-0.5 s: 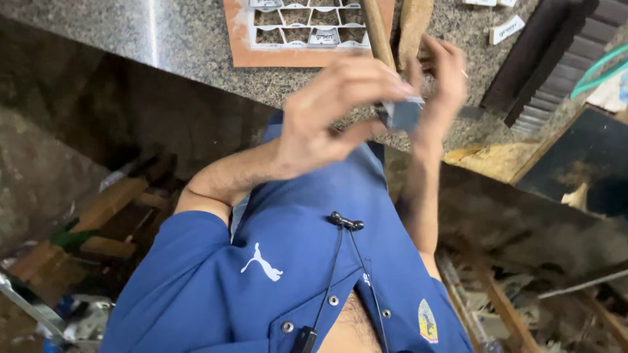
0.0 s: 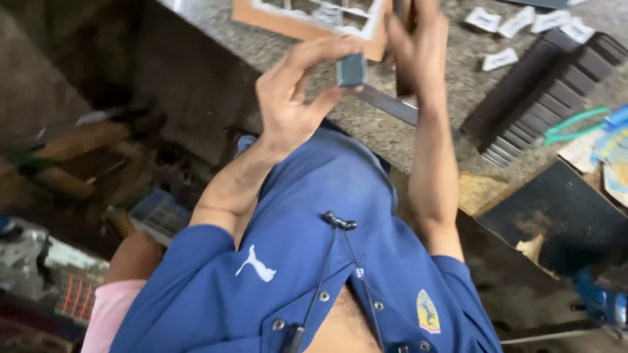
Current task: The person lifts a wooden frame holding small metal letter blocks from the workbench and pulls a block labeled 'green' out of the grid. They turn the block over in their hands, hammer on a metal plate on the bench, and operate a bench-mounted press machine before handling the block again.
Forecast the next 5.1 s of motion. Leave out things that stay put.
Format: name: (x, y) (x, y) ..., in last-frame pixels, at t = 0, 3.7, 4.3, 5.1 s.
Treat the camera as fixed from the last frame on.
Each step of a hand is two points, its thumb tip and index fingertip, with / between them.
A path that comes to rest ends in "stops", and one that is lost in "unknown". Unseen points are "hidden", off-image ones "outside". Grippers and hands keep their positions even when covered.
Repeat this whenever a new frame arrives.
bent steel cutting die: (351, 70) (508, 152) (526, 196) (552, 220)
wooden-handled hammer: (403, 34) (536, 198) (567, 235) (567, 235)
left hand: (350, 88)/(342, 50) (490, 152)/(513, 142) (511, 195)/(539, 176) (544, 226)/(555, 201)
right hand: (390, 17)/outside (481, 211)/(522, 205) (524, 220)/(562, 223) (564, 257)/(565, 221)

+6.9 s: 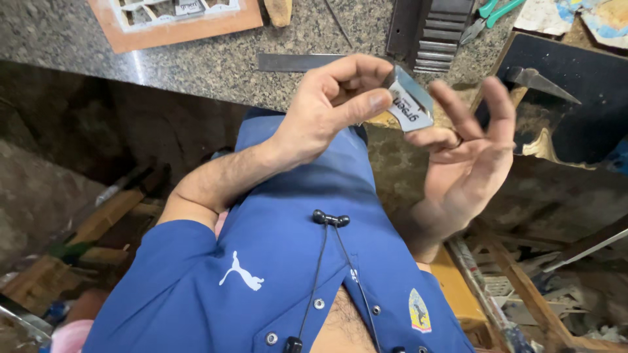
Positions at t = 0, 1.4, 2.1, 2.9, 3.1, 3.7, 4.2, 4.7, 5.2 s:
bent steel cutting die: (412, 93) (384, 107) (396, 115) (433, 154) (445, 156) (451, 152) (448, 158) (453, 152) (463, 144)
white block labeled 'green': (406, 109) (376, 125) (392, 132) (441, 172) (451, 174) (458, 169) (454, 171) (454, 167) (458, 160)
left hand: (382, 100)/(394, 79) (342, 117)/(358, 90) (360, 132)/(366, 109) (400, 168)/(415, 157) (416, 170)/(423, 163) (430, 170)/(430, 159) (433, 175)/(430, 165) (435, 173)/(443, 141) (438, 167)/(447, 137)
right hand: (500, 146)/(482, 83) (434, 145)/(451, 137) (442, 152)/(460, 144) (442, 159)/(471, 141) (454, 157)/(479, 139) (438, 183)/(485, 135) (431, 164)/(477, 140) (427, 166)/(478, 134) (428, 182)/(489, 133)

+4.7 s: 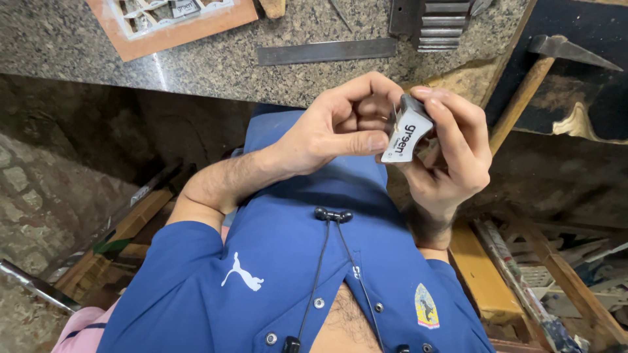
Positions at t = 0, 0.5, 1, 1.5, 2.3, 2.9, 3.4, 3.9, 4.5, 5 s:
bent steel cutting die: (404, 120) (415, 110) (444, 124) (491, 117) (442, 55) (378, 62) (413, 89) (524, 126) (537, 80) (540, 82)
white block labeled 'green': (406, 136) (413, 130) hidden hidden hidden hidden hidden hidden hidden (592, 93)
left hand: (382, 144)/(394, 109) (389, 137)/(400, 104) (437, 151)/(457, 108) (482, 145)/(498, 108) (419, 70)/(427, 40) (361, 68)/(377, 57) (401, 95)/(411, 85) (515, 140)/(518, 119) (522, 101)/(535, 64) (518, 89)/(552, 58)
right hand: (382, 137)/(427, 97) (382, 155)/(442, 95) (439, 135)/(462, 115) (499, 115)/(514, 102) (444, 74)/(452, 53) (386, 77)/(392, 53) (422, 99)/(426, 73) (524, 138)/(531, 109) (526, 92)/(550, 70) (532, 119)/(588, 92)

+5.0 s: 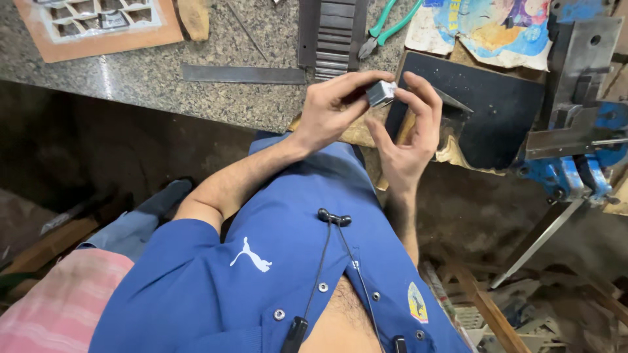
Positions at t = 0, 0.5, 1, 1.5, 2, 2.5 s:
bent steel cutting die: (380, 94) (378, 99) (372, 101) (369, 95) (356, 41) (414, 55)
white block labeled 'green': (390, 90) (379, 108) (369, 108) (368, 101) (380, 66) outside
left hand: (368, 100)/(383, 76) (352, 96)/(370, 89) (355, 115)/(361, 97) (352, 95)/(360, 100) (346, 54)/(348, 48) (400, 69)/(398, 65)
right hand: (372, 118)/(399, 96) (386, 118)/(406, 101) (407, 116)/(381, 109) (403, 100)/(383, 101) (372, 72)/(383, 56) (403, 78)/(431, 49)

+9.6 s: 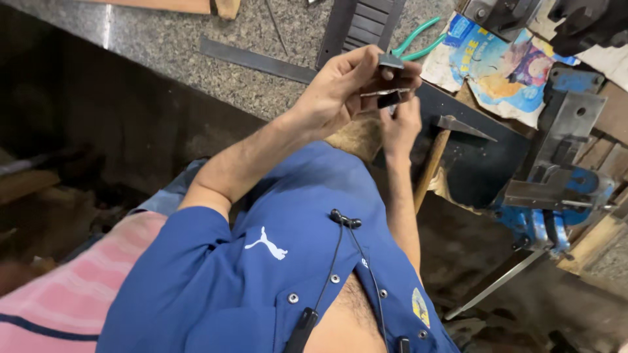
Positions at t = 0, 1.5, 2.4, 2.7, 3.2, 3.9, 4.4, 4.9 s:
bent steel cutting die: (391, 78) (422, 130) (436, 173) (440, 172) (437, 175) (428, 180) (435, 174) (431, 170)
white block labeled 'green': (392, 109) (430, 145) (428, 187) (434, 189) (439, 194) (431, 198) (439, 194) (436, 184)
left hand: (366, 56)/(393, 74) (402, 129)/(408, 117) (399, 171)/(431, 152) (400, 177)/(432, 152) (399, 188)/(431, 145) (390, 195)/(429, 152) (394, 193)/(432, 153) (401, 183)/(428, 165)
right hand: (382, 101)/(395, 91) (404, 150)/(448, 144) (417, 183)/(449, 187) (419, 190)/(467, 201) (393, 198)/(506, 219) (388, 206)/(521, 264) (404, 210)/(503, 230) (410, 186)/(457, 180)

